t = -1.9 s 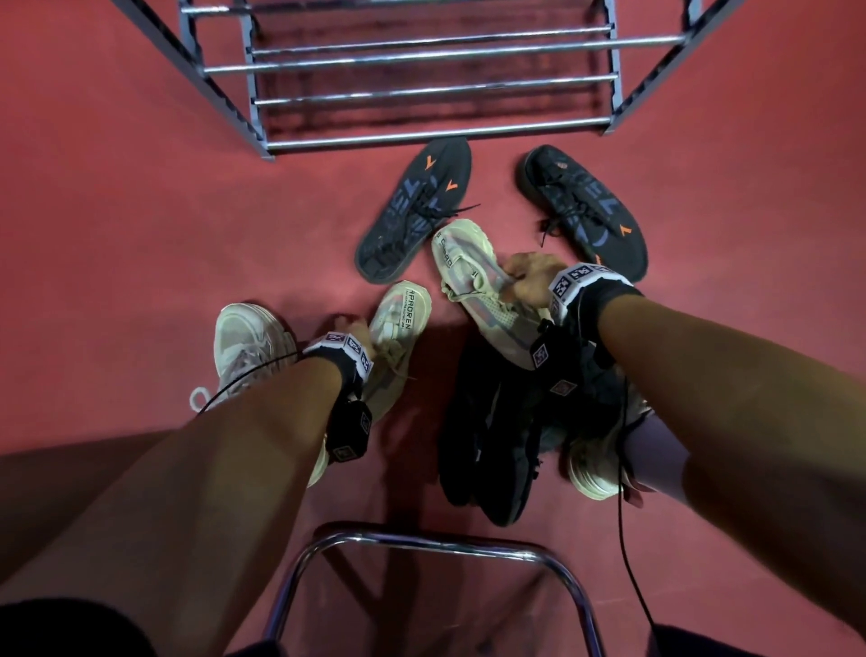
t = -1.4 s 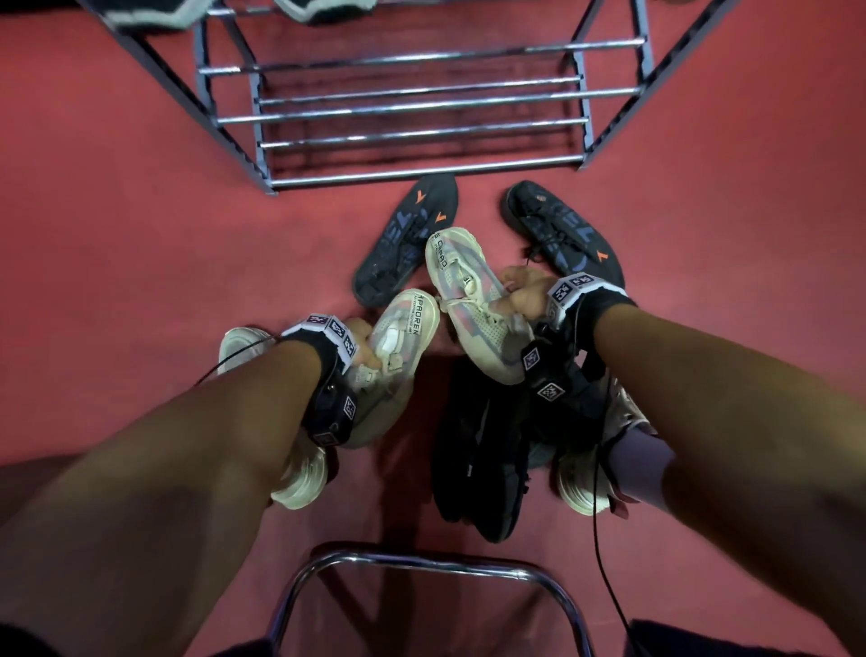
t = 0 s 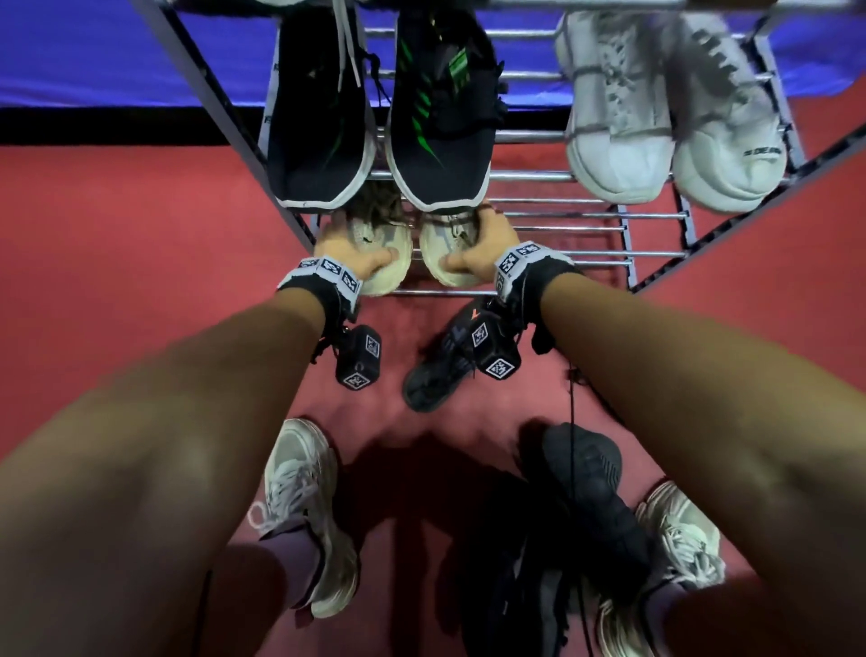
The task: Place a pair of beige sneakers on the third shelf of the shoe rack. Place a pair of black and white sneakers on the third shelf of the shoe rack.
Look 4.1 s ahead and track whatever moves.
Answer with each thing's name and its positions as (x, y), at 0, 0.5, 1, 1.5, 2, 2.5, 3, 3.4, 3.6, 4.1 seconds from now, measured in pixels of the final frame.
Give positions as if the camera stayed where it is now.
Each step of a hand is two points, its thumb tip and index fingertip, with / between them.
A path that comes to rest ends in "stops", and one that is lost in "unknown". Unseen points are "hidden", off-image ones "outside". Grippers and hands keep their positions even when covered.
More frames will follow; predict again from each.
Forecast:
beige sneaker with grey trim: (379, 237) (374, 221) (365, 223) (359, 231) stops
beige sneaker with grey trim: (449, 241) (431, 224) stops
black and white patterned sneaker: (491, 562) (491, 562) (491, 562) (491, 562) (491, 562) (469, 547) (440, 499) stops
black and white patterned sneaker: (602, 515) (602, 515) (602, 515) (602, 515) (602, 515) (592, 486) (573, 473) (558, 462) (547, 461) (549, 468)
left hand: (400, 245)/(344, 209) (388, 246)/(350, 210) (371, 274)/(350, 232) (406, 346)/(390, 306) (498, 476)/(500, 447) (503, 527)/(503, 509) (433, 457)/(438, 438) (444, 450)/(427, 443) (460, 498)/(428, 465) (442, 479)/(438, 457)
right hand: (433, 262)/(470, 217) (422, 256)/(454, 217) (433, 280)/(451, 220) (493, 352)/(504, 305) (606, 476)/(605, 457) (584, 509)/(583, 469) (554, 465)/(556, 455) (558, 485)/(577, 462) (542, 483)/(566, 447) (548, 482)/(553, 455)

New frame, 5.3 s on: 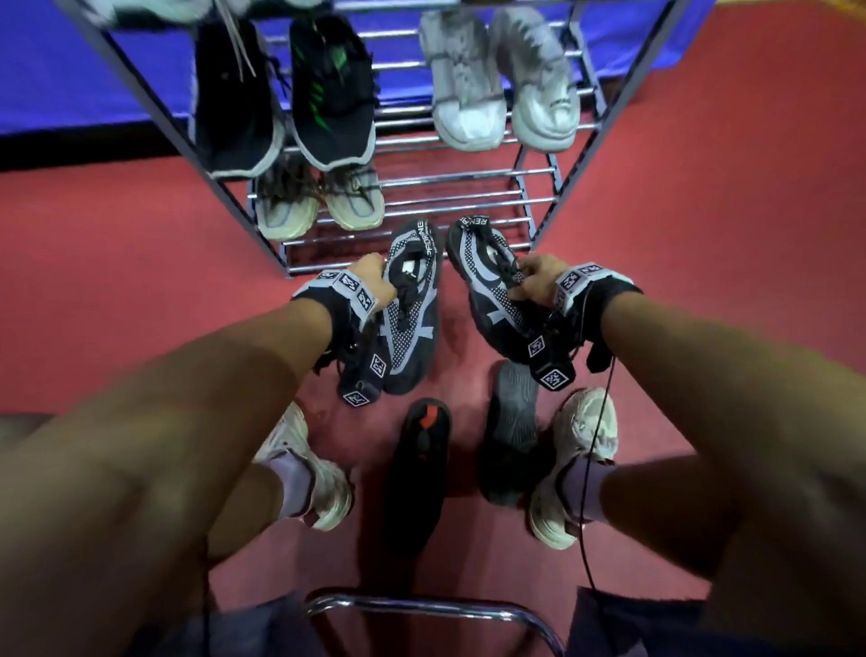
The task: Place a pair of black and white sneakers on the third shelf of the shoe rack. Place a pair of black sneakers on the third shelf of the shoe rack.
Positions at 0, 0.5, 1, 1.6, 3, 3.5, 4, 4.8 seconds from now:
black and white patterned sneaker: (409, 306) (432, 219) (445, 195) (449, 190) (444, 177) stops
black and white patterned sneaker: (495, 289) (504, 209) (497, 191) (495, 182) (504, 184) stops
black sneaker with orange marks: (392, 306) (392, 306) (392, 306) (392, 306) (404, 290) (402, 300) (396, 308) (329, 270)
black sneaker with orange marks: (521, 304) (521, 304) (521, 304) (521, 304) (510, 292) (509, 303) (479, 300) (397, 264)
left hand: (390, 291)/(386, 278) (410, 200)/(408, 204) (425, 180)/(412, 179) (459, 231)/(442, 176) (398, 317)/(376, 300) (384, 340)/(376, 327) (374, 324)/(374, 321) (310, 287)/(312, 284)
right hand: (508, 295)/(508, 279) (524, 209)/(523, 194) (504, 184)/(518, 168) (485, 214)/(518, 157) (511, 310)/(528, 299) (536, 323)/(556, 317) (514, 319)/(508, 312) (415, 282)/(416, 278)

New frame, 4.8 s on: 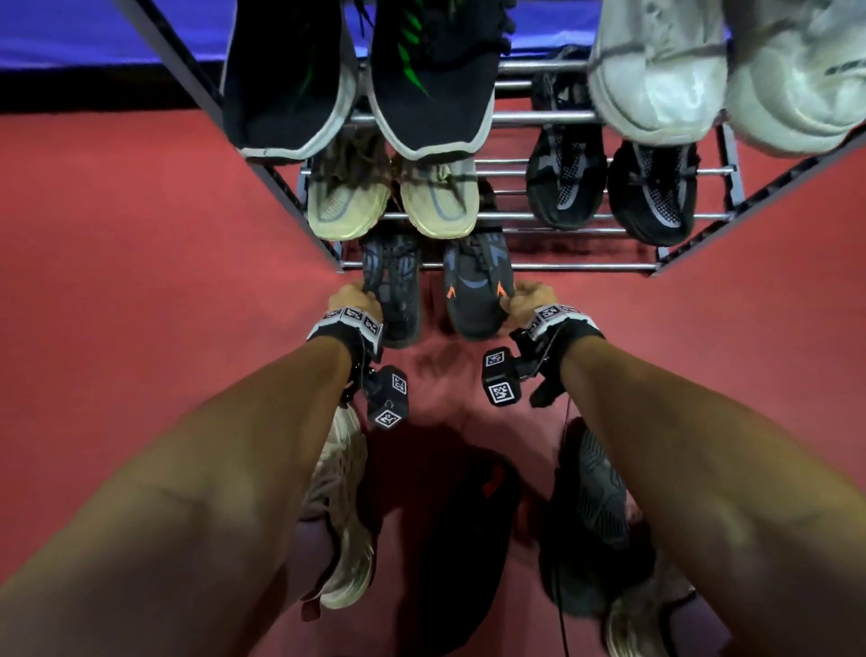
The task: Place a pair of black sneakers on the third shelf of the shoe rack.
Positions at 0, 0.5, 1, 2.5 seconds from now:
black sneaker with orange marks: (392, 282) (376, 260) (375, 254) (382, 253)
black sneaker with orange marks: (478, 278) (447, 261) (443, 261) (446, 253)
left hand: (366, 298)/(369, 292) (395, 269)/(357, 246) (381, 271)/(346, 241) (502, 524)/(468, 496)
right hand: (496, 303)/(498, 296) (453, 273)/(469, 252) (461, 276)/(466, 251) (595, 504)/(620, 487)

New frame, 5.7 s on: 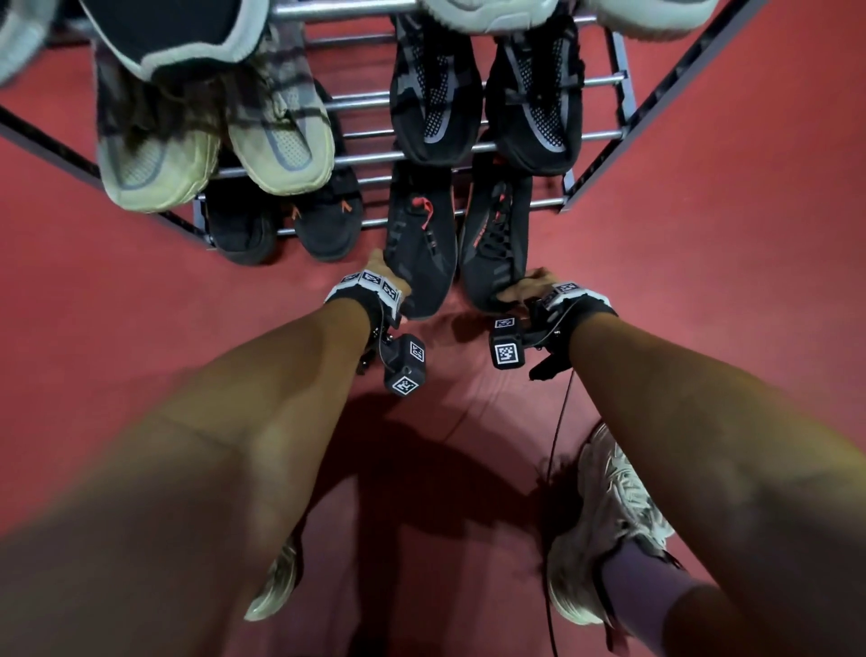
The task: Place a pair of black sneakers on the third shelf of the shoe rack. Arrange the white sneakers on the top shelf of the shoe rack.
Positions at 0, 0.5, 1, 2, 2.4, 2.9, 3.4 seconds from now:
black sneaker with red tab: hidden (431, 214) (424, 203) (385, 316) hidden hidden hidden
black sneaker with grey patterned sole: (495, 237) (507, 213) (507, 201) (504, 208) stops
right hand: (497, 296)/(513, 282) (530, 235)/(535, 224) (509, 202)/(522, 191) (481, 20)/outside unknown

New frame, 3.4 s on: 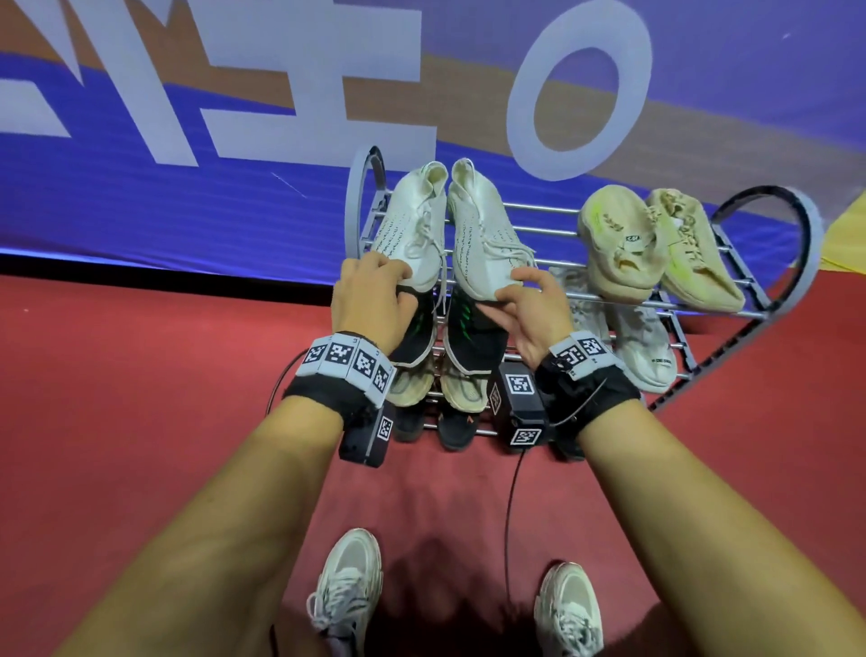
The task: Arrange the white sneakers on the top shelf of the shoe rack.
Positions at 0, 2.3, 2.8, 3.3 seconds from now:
white sneaker with green heel tab: (410, 228) (411, 227) (410, 214) (440, 207)
white sneaker with green heel tab: (483, 230) (483, 238) (480, 245) (470, 254)
left hand: (402, 290)/(405, 271) (413, 283)/(397, 287) (405, 277)/(401, 265) (378, 258)/(389, 236)
right hand: (495, 296)/(509, 277) (504, 281)/(498, 277) (465, 293)/(483, 267) (534, 246)/(531, 238)

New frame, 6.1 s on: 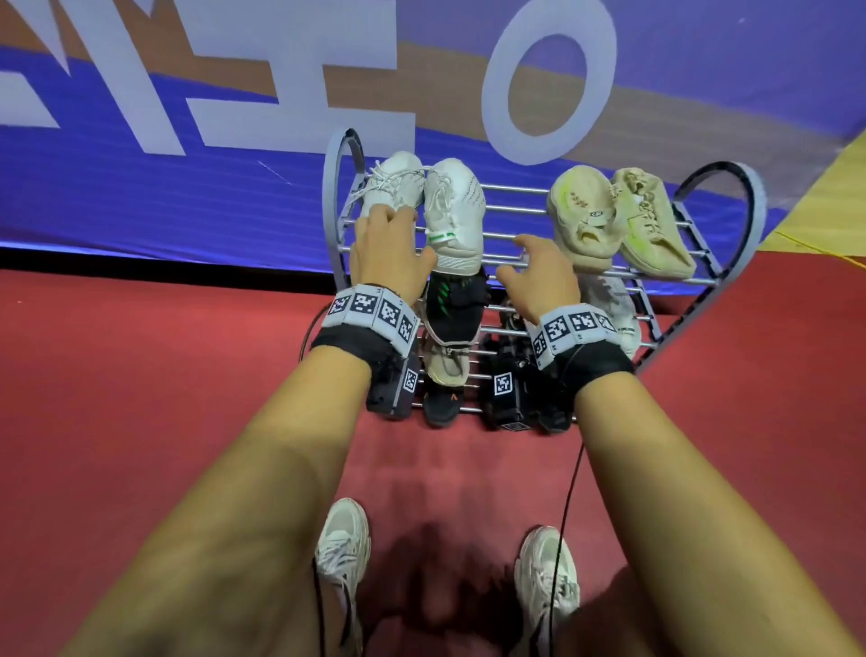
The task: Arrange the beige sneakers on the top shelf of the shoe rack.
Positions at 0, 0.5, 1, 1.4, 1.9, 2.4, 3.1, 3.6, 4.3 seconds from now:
beige sneaker with neon yellow streak: (652, 224) (652, 224) (667, 220) (666, 224) (670, 232) (675, 171) (615, 264) (616, 218) (671, 235)
left hand: (426, 244)/(413, 215) (546, 273)/(543, 248) (580, 272)/(582, 245) (598, 277)/(604, 251) (594, 273)/(600, 250) (640, 223)/(647, 194) (569, 265)/(564, 263) (592, 229)/(580, 249) (597, 271)/(592, 232)
right hand: (505, 265)/(518, 236) (605, 298)/(605, 274) (653, 292)/(657, 259) (687, 278)/(679, 267) (678, 275)/(704, 290) (707, 267)/(716, 262) (697, 242)/(703, 186) (656, 268)/(637, 256) (669, 256)/(683, 250)

